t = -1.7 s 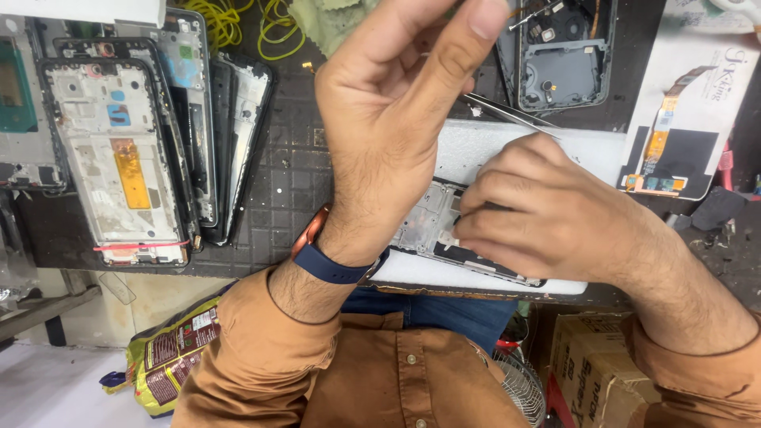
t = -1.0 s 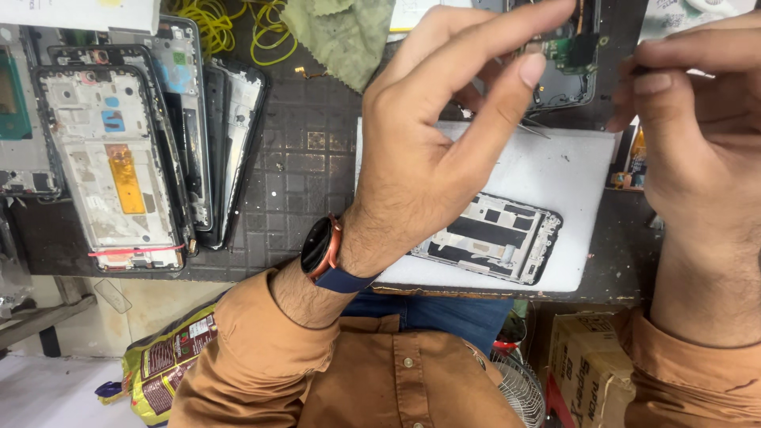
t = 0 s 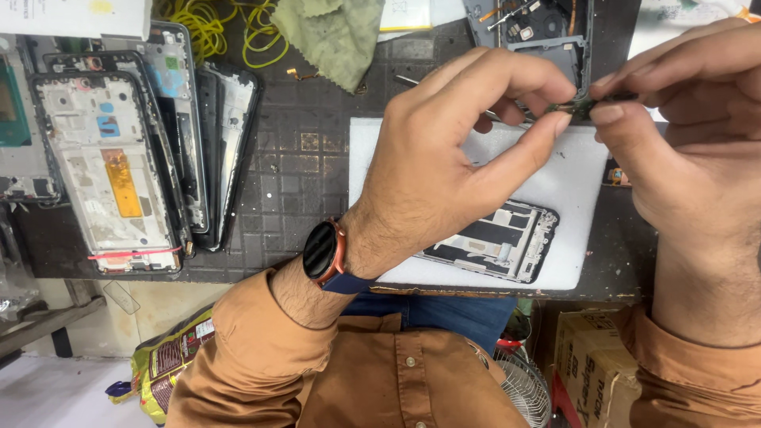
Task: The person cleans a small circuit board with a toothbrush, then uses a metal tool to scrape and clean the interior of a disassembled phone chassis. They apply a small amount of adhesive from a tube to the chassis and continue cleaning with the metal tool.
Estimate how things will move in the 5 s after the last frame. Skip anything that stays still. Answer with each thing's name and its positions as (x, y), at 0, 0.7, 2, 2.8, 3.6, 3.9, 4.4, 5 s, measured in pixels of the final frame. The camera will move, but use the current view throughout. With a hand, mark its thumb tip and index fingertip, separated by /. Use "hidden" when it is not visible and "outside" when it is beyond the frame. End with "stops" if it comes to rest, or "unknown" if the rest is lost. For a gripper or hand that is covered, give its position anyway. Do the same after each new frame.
small green circuit board: (572, 109) (580, 121) (581, 142) (593, 150) (595, 157) (589, 151) stops
small black rubber cover: (618, 97) (619, 88) (617, 89) (621, 117) (619, 123) (632, 120) hidden hidden
left hand: (561, 122)/(555, 97) (561, 133)/(563, 107) (554, 156)/(595, 101) (573, 163)/(602, 133) (576, 168)/(594, 128) (572, 158)/(587, 127) (559, 158)/(610, 122) (559, 160)/(603, 120)
right hand: (608, 111)/(651, 88) (622, 110)/(653, 96) (618, 114)/(657, 87) (626, 125)/(663, 112) (618, 112)/(622, 101) (633, 108)/(638, 118) (621, 98)/(629, 94) (615, 112)/(649, 88)

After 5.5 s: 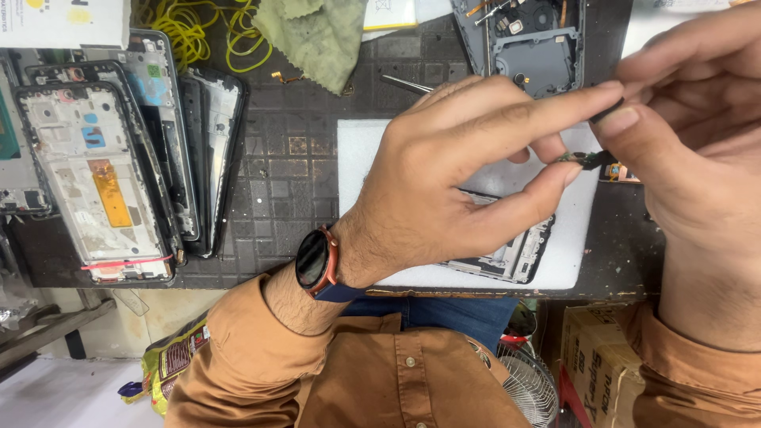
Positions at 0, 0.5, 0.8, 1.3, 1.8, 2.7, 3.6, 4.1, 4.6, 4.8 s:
small green circuit board: (584, 159) (591, 163) (591, 164) (577, 143) (573, 139) (569, 135) (564, 116) stops
small black rubber cover: (606, 112) (627, 122) (623, 126) (594, 131) (586, 124) (580, 135) (612, 110) (616, 107) (591, 121) (584, 124)
left hand: (554, 170)/(592, 113) (559, 170)/(601, 125) (573, 172)/(594, 125) (563, 159)/(572, 122) (564, 149)/(560, 111) (554, 152)/(576, 113) (550, 132)/(551, 102) stops
right hand: (606, 111)/(644, 82) (626, 108)/(652, 98) (619, 113)/(646, 103) (597, 131)/(633, 114) (587, 136)/(633, 129) (581, 158)/(616, 127) (622, 114)/(646, 97) (638, 104)/(647, 99) (610, 108)/(627, 101) (598, 111)/(616, 110)

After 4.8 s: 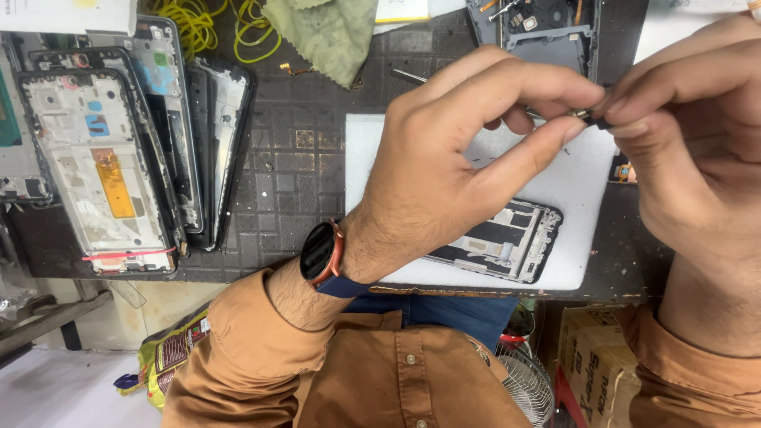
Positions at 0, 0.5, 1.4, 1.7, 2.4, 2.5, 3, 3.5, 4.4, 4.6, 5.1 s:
small green circuit board: (583, 117) (580, 115) (592, 129) (576, 112) (584, 119) (585, 119) (573, 110) (573, 123) (574, 116) stops
small black rubber cover: (602, 122) (594, 129) (611, 124) (617, 122) (598, 124) (598, 122) (636, 94) (622, 105) (594, 123) (595, 120) (595, 117)
left hand: (573, 128)/(579, 101) (573, 130)/(584, 100) (583, 139)/(594, 117) (567, 126)/(580, 103) (575, 134)/(585, 106) (575, 134)/(587, 106) (567, 124)/(583, 105) (561, 132)/(592, 97) (570, 131)/(575, 102) (569, 133)/(574, 105) (570, 131)/(577, 108)
right hand: (617, 109)/(635, 109) (613, 118)/(620, 117) (618, 107)/(648, 92) (630, 119)/(657, 109) (615, 111)/(637, 106) (616, 112)/(635, 107) (667, 90)/(669, 88) (649, 95)/(664, 86) (623, 124)/(652, 118) (620, 122)/(647, 116) (624, 123)/(649, 111)

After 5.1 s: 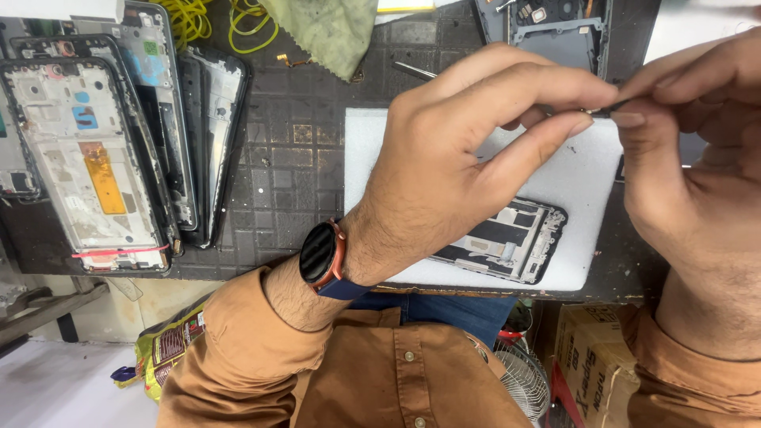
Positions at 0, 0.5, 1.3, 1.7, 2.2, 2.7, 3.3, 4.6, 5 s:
small green circuit board: (589, 112) (601, 118) (609, 112) (610, 116) (609, 119) (619, 130) (613, 128) (598, 139) (596, 145)
left hand: (582, 128)/(590, 103) (585, 133)/(591, 109) (582, 129)/(588, 101) (581, 127)/(587, 100) (586, 140)/(585, 106) (584, 129)/(583, 110) (574, 119)/(576, 100) (588, 121)/(583, 103) (584, 129)/(584, 119)
right hand: (635, 118)/(663, 106) (619, 114)/(653, 103) (614, 117)/(652, 93) (600, 143)/(645, 103) (595, 142)/(655, 104) (590, 141)/(644, 111) (589, 155)/(657, 106) (618, 136)/(645, 114) (623, 135)/(642, 128)

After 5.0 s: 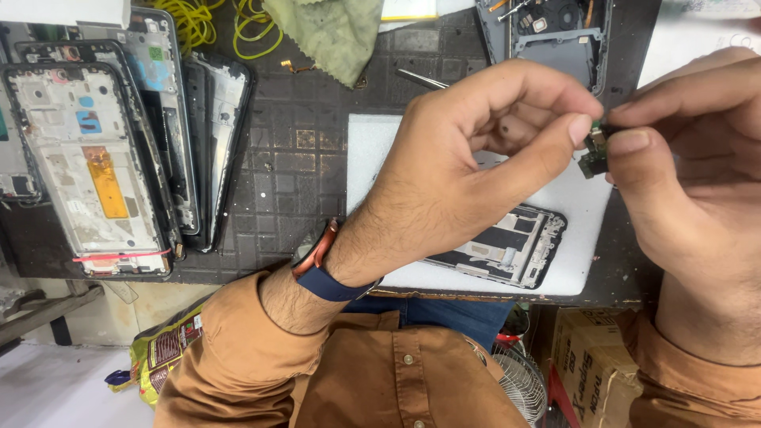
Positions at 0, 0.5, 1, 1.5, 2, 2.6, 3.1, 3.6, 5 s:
small green circuit board: (594, 149) (591, 170) (589, 177) (590, 184) (582, 190) (579, 186) (585, 182) (589, 178) (604, 126)
small black rubber cover: (610, 128) (617, 131) (628, 139) (638, 146) (604, 147) (596, 155) (598, 149) (603, 145) hidden
left hand: (584, 133)/(583, 123) (573, 151)/(582, 132) (576, 141)/(583, 137) (581, 148)/(592, 141) (570, 146)/(585, 141) (571, 146)/(583, 137) (568, 140)/(585, 133) (566, 134)/(593, 123) (567, 138)/(575, 120)
right hand: (620, 139)/(639, 132) (635, 129)/(649, 124) (603, 141)/(622, 144) (633, 142)/(649, 137) (605, 146)/(637, 144) (607, 139)/(620, 149) (626, 132)/(614, 151) (629, 136)/(619, 163) (607, 144)/(630, 122)

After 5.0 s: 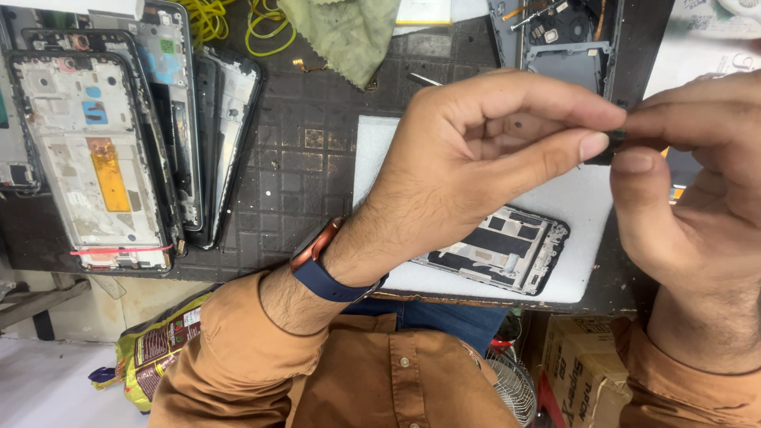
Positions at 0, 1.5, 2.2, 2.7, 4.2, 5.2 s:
small green circuit board: (615, 139) (642, 151) (637, 155) (628, 148) (709, 95) outside
left hand: (580, 150)/(589, 132) (586, 162)/(581, 143) (577, 166)/(568, 144) (569, 161)/(561, 139) (585, 175)/(559, 174) (564, 205)/(545, 196)
right hand: (615, 156)/(638, 136) (606, 168)/(673, 131) (622, 150)/(669, 127) (619, 169)/(669, 121) outside/(725, 114) outside

